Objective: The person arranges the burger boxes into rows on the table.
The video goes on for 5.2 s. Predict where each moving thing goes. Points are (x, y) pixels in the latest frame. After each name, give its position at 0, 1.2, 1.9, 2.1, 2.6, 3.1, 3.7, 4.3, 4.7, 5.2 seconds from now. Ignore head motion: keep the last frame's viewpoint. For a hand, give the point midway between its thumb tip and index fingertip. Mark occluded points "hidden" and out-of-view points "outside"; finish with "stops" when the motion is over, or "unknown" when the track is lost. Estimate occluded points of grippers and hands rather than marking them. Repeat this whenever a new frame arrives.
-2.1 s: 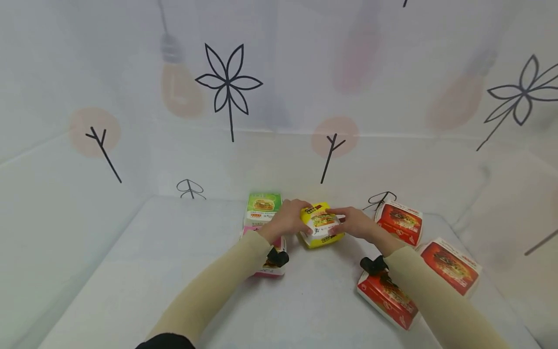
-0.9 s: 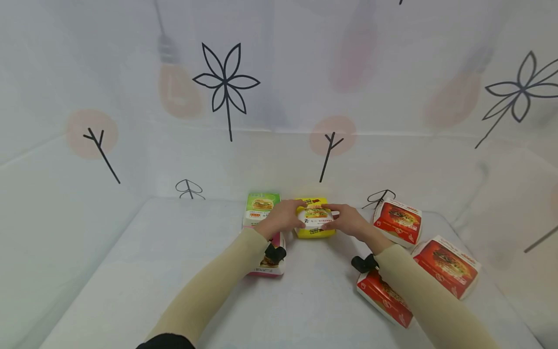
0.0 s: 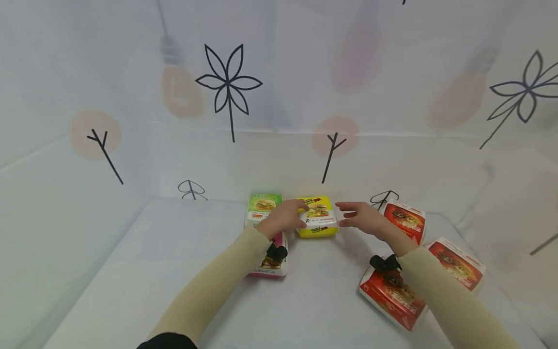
red and white burger box: (392, 296) (392, 296) (394, 290) (392, 289) (381, 285) (361, 275) (345, 267) (336, 262) (332, 261) (330, 260)
left hand: (316, 219) (316, 218) (317, 218) (317, 218) (317, 218) (317, 218) (318, 216) (317, 213) (314, 225) (323, 255)
right hand: (345, 215) (416, 267) (416, 281) (413, 280) (403, 277) (381, 268) (364, 262) (354, 258) (350, 256) (348, 256)

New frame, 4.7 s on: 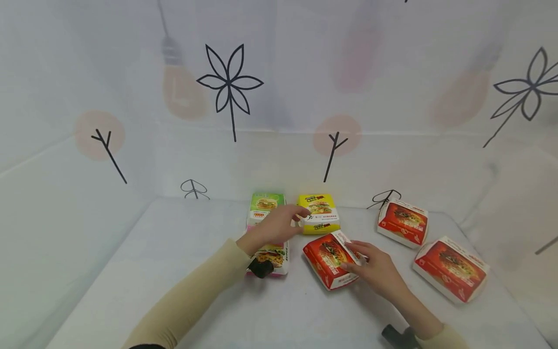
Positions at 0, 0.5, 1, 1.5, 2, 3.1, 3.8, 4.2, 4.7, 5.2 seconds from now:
red and white burger box: (333, 260) (331, 259) (328, 257) (326, 260) (327, 264) (328, 262) (326, 259) (325, 258) (323, 256) (322, 255)
left hand: (315, 224) (324, 254) (322, 257) (320, 258) (321, 258) (324, 258) (331, 266) (331, 271) stops
right hand: (351, 255) (349, 255) (350, 256) (358, 266) (354, 258) (350, 269) (342, 270) (341, 272) (339, 269) (336, 266)

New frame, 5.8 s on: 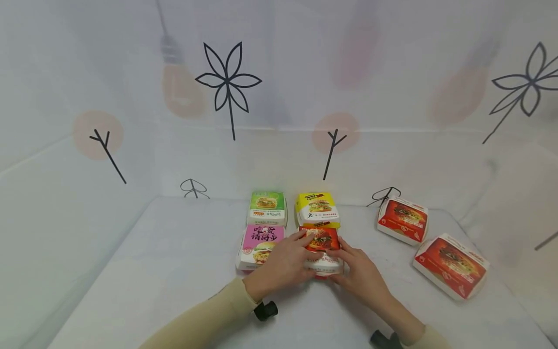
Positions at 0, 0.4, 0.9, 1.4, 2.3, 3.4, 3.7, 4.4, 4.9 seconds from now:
red and white burger box: (403, 221) (403, 221) (403, 221) (403, 221) (403, 221) (403, 221) (399, 221) (388, 221) (379, 219)
left hand: (329, 266) (326, 263) (323, 263) (320, 263) (327, 263) (328, 265) (328, 266) (331, 251) (355, 218)
right hand: (337, 268) (335, 262) (332, 262) (352, 251) (427, 205) (427, 213) (422, 216) (409, 217) (400, 215)

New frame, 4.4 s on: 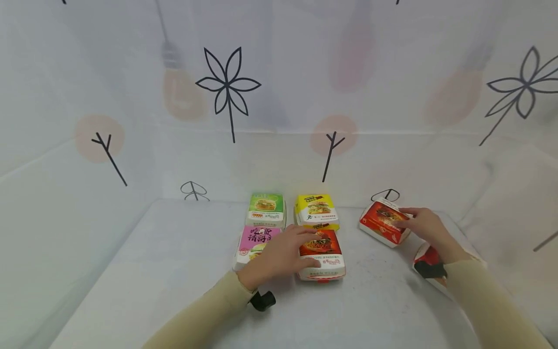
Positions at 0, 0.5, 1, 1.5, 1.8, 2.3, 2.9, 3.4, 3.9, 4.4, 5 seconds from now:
red and white burger box: (386, 222) (377, 221) (375, 221) (375, 221) (375, 220) (375, 220) (372, 221) stops
left hand: (330, 252) (353, 220) (366, 212) (379, 222) (379, 222) (377, 221) (376, 222) (378, 223) (378, 223) stops
right hand: (407, 218) (398, 217) (395, 216) (396, 217) (406, 221) (410, 227) (398, 223) (393, 228) stops

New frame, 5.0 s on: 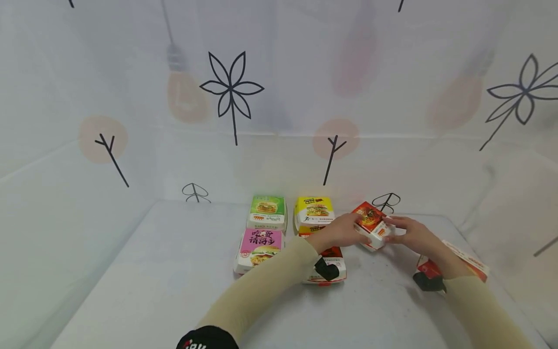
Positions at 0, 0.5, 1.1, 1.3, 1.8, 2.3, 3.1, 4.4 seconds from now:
red and white burger box: (452, 271) (452, 271) (452, 271) (452, 271) (452, 271) (452, 271) (452, 271) (440, 275)
right hand: (392, 230) (397, 230) (390, 227) (389, 225) (387, 223) (395, 225) (456, 243) (467, 261)

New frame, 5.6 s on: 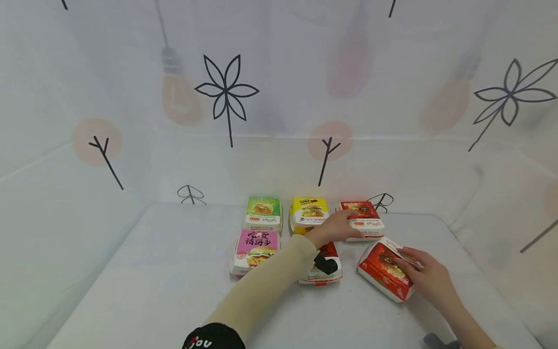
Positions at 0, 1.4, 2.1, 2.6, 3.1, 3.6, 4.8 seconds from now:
left hand: (371, 225) (389, 272) (387, 272) (394, 275) (390, 270) (389, 274) (404, 279)
right hand: (407, 256) (405, 255) (411, 263) (402, 264) (407, 265) (415, 272) (410, 279)

